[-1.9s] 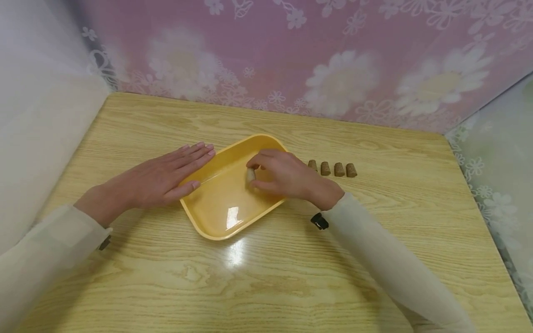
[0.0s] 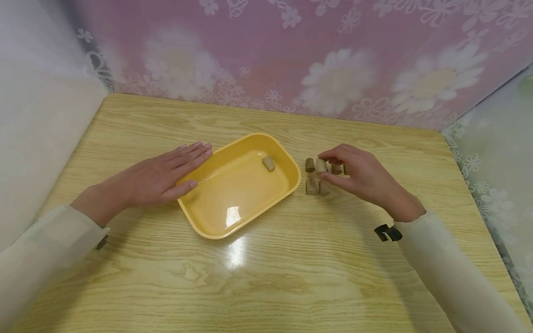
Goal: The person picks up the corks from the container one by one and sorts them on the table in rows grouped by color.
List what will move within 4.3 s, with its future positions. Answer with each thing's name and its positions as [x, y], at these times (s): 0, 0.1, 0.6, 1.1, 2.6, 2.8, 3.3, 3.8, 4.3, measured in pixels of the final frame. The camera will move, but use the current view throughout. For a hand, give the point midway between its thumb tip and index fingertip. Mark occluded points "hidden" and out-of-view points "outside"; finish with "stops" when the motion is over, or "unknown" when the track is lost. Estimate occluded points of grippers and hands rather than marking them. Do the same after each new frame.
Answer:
light tan cork: [321, 166] [323, 168] [334, 174] [338, 181] [337, 187] stops
right hand: [325, 169] [328, 171] [338, 176] [343, 181] [342, 189] stops

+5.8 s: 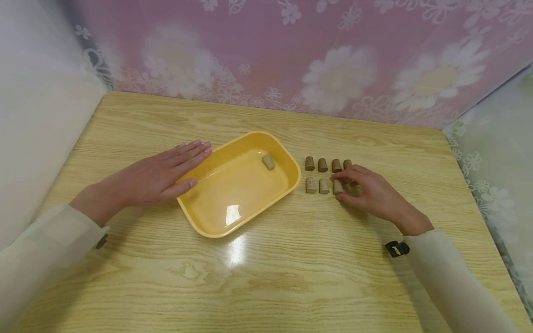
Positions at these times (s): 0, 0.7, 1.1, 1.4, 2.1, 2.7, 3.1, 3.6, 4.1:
right hand: [340, 187] [338, 178] [326, 168] [316, 163] [288, 161] [274, 160] [271, 167] [264, 165] [265, 168]

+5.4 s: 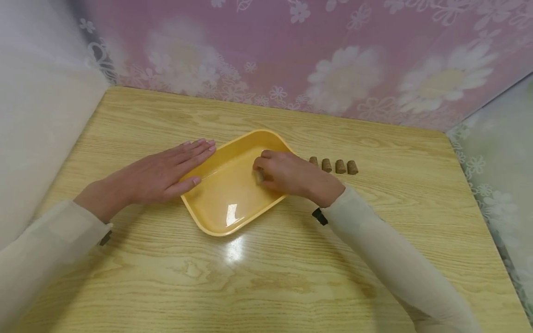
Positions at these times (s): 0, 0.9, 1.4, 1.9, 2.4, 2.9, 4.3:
light tan cork: [259, 176] [296, 162] [320, 164] [341, 169] [353, 176] [359, 182] [354, 188]
right hand: [264, 179] [299, 165] [324, 168] [344, 173] [357, 178] [361, 183] [356, 189]

